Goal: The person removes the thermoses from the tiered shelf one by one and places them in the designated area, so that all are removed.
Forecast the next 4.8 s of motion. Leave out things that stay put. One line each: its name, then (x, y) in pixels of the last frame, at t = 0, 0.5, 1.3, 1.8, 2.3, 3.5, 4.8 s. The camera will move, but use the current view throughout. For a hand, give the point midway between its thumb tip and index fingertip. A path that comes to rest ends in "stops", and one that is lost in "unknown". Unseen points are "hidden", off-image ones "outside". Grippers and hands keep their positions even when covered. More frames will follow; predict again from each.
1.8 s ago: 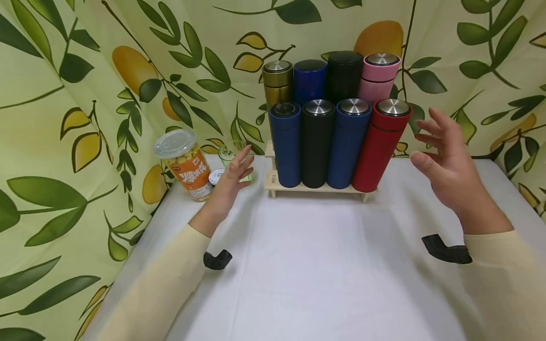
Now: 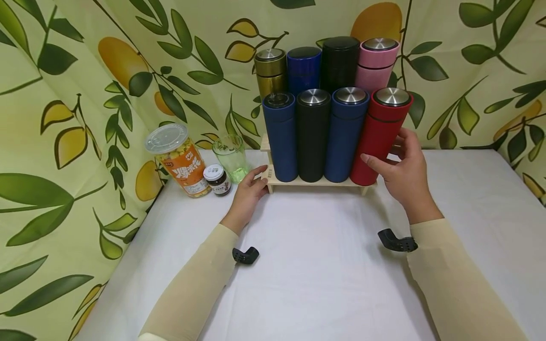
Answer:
red thermos: (380, 137) (391, 134) (410, 133) (405, 131) (398, 129) (391, 125) (391, 125)
right hand: (382, 138) (394, 133) (417, 133) (416, 130) (406, 127) (438, 121) (384, 126)

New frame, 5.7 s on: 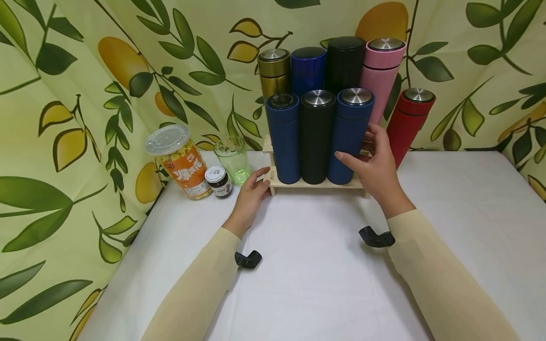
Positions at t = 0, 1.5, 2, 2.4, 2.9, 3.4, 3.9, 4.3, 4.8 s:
navy thermos with silver top: (349, 136) (422, 121) (451, 120) (449, 128) (444, 129) (436, 133) stops
right hand: (354, 136) (427, 122) (457, 121) (459, 127) (454, 128) (444, 130) (444, 131) (450, 132) (474, 119)

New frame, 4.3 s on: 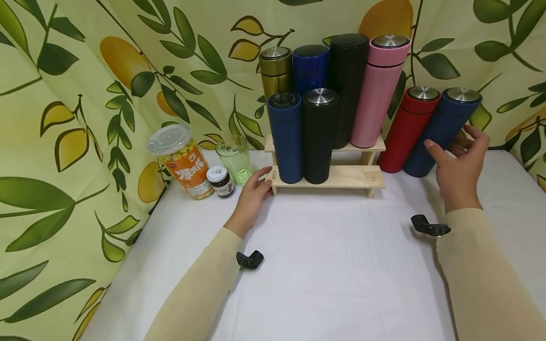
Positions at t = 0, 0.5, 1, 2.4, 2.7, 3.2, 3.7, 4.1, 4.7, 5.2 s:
black thermos with silver top: (319, 137) (319, 137) (319, 137) (319, 137) (319, 137) (320, 137) (328, 141) (357, 133) (404, 125) (423, 119)
right hand: (456, 131) (481, 117) (496, 99) (338, 145) (328, 141) (325, 141) (333, 147) (362, 140) (405, 132) (427, 126)

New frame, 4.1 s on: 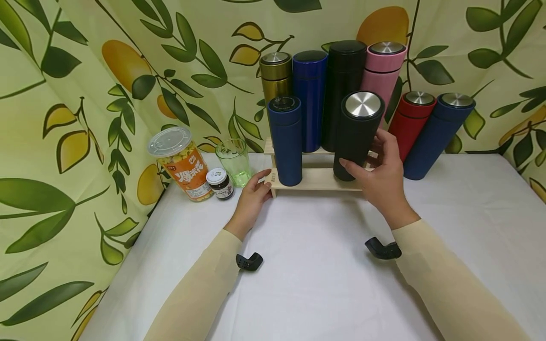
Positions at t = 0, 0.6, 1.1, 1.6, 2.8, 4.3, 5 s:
black thermos with silver top: (355, 136) (400, 128) (419, 123) (449, 121) (492, 127) (471, 135) (470, 136)
right hand: (360, 143) (402, 135) (423, 130) (453, 125) (499, 130) (479, 140) (484, 141)

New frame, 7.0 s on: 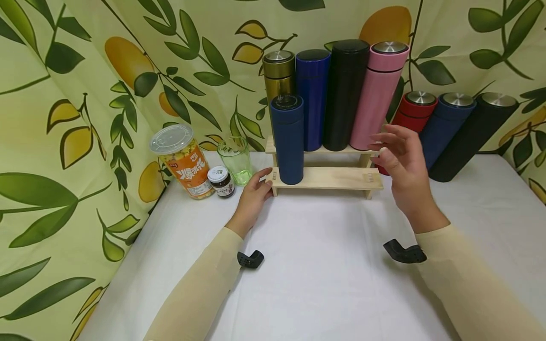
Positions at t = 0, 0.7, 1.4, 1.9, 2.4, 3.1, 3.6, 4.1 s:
navy thermos with black top: (289, 140) (289, 140) (289, 140) (289, 140) (288, 142) (300, 144) (326, 141) (369, 134)
right hand: (386, 137) (317, 157) (297, 146) (294, 143) (291, 145) (305, 150) (330, 149) (371, 143)

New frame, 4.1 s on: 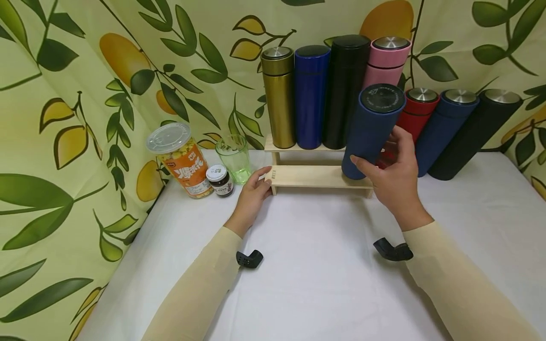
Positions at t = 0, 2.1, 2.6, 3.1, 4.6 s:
navy thermos with black top: (369, 132) hidden hidden (508, 144) (506, 139)

